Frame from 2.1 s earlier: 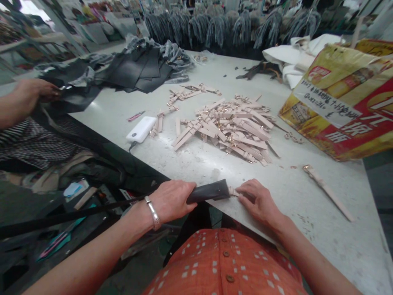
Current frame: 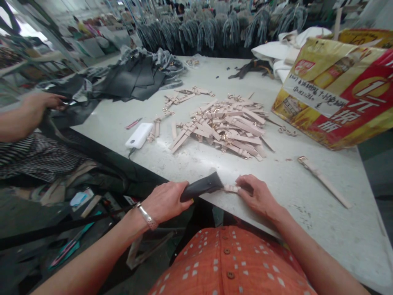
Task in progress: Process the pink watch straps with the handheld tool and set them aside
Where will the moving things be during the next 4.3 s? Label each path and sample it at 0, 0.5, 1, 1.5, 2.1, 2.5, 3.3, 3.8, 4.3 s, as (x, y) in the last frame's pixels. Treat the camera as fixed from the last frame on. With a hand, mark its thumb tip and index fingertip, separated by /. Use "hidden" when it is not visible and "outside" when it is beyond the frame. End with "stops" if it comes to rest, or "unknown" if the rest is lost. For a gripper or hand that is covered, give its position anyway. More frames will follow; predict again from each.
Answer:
black handheld trimmer tool: (201, 187) (208, 183) (202, 192) (198, 192) (203, 198) (215, 191) (197, 188) (197, 192) (197, 192)
pink strap with buckle: (237, 189) (237, 189) (235, 195) (233, 194) (232, 193) (241, 190) (311, 174) stops
pink strap with buckle: hidden hidden hidden hidden hidden hidden (240, 152) (234, 172) (237, 181)
left hand: (191, 201)/(186, 196) (200, 197)/(195, 191) (191, 208)/(187, 201) (188, 207)/(183, 201) (191, 212)/(187, 207) (204, 204)/(200, 199) (189, 203)/(184, 197) (188, 207)/(186, 200) (188, 208)/(184, 203)
right hand: (241, 191)/(237, 186) (238, 191)/(235, 187) (241, 199)/(237, 200) (240, 200)/(226, 195) (238, 197)/(229, 185) (238, 196)/(233, 178) (248, 159)/(240, 155) (243, 170)/(235, 165) (239, 185)/(235, 184)

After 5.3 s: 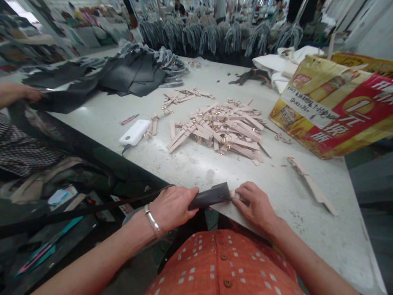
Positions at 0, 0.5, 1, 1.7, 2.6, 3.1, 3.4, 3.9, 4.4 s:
black handheld trimmer tool: (209, 197) (212, 196) (213, 195) (214, 197) (214, 196) (213, 196) (215, 194) (214, 190) (216, 187)
left hand: (197, 208)/(194, 200) (199, 207)/(195, 201) (200, 206)/(196, 201) (200, 207)/(196, 202) (201, 206)/(197, 201) (201, 207)/(197, 201) (202, 204)/(198, 198) (201, 199)/(198, 196) (203, 195)/(201, 192)
right hand: (236, 199)/(235, 198) (239, 200)/(236, 199) (240, 198)/(242, 199) (242, 197)/(240, 199) (241, 194)/(236, 194) (239, 186)/(238, 188) (237, 185)/(238, 189) (241, 189)/(238, 189) (242, 192)/(239, 186)

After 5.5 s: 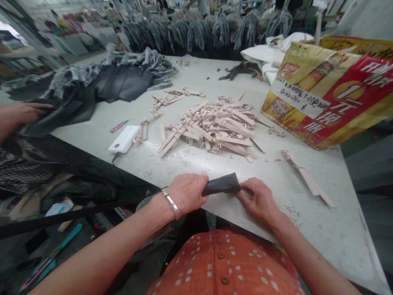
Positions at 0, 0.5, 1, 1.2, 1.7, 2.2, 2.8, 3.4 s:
black handheld trimmer tool: (219, 185) (199, 183) (211, 194) (216, 190) (198, 196) (203, 203) (212, 191) (213, 194)
pink strap with buckle: (243, 191) (234, 191) (238, 197) (241, 197) (234, 199) (233, 202) (238, 201) (239, 202)
left hand: (206, 196)/(203, 190) (187, 197)/(183, 193) (198, 208)/(194, 203) (203, 202)/(198, 196) (185, 212)/(180, 209) (188, 217)/(185, 211) (200, 206)/(195, 200) (198, 204)/(195, 198)
right hand: (239, 194)/(237, 190) (237, 193)/(237, 191) (237, 197)/(237, 196) (238, 197)/(238, 196) (239, 201)/(237, 204) (239, 207)/(233, 206) (240, 203)/(238, 206) (240, 202)/(238, 206)

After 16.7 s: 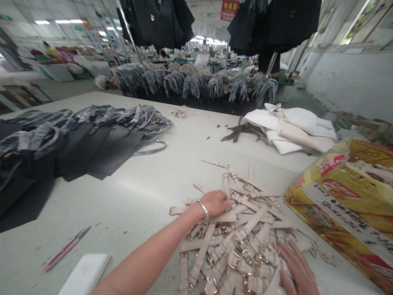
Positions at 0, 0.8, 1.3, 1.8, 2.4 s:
pile of pink straps: (236, 242) (237, 249) (239, 253) (236, 269) (236, 293)
left hand: (232, 198)/(222, 199) (257, 220)/(250, 206) (284, 199)/(277, 192) (271, 226)/(260, 215) (276, 244)/(269, 246)
right hand: (280, 272)/(279, 248) (278, 269)/(278, 246) (274, 265)/(274, 242) (276, 263)/(276, 242) (281, 260)/(277, 245)

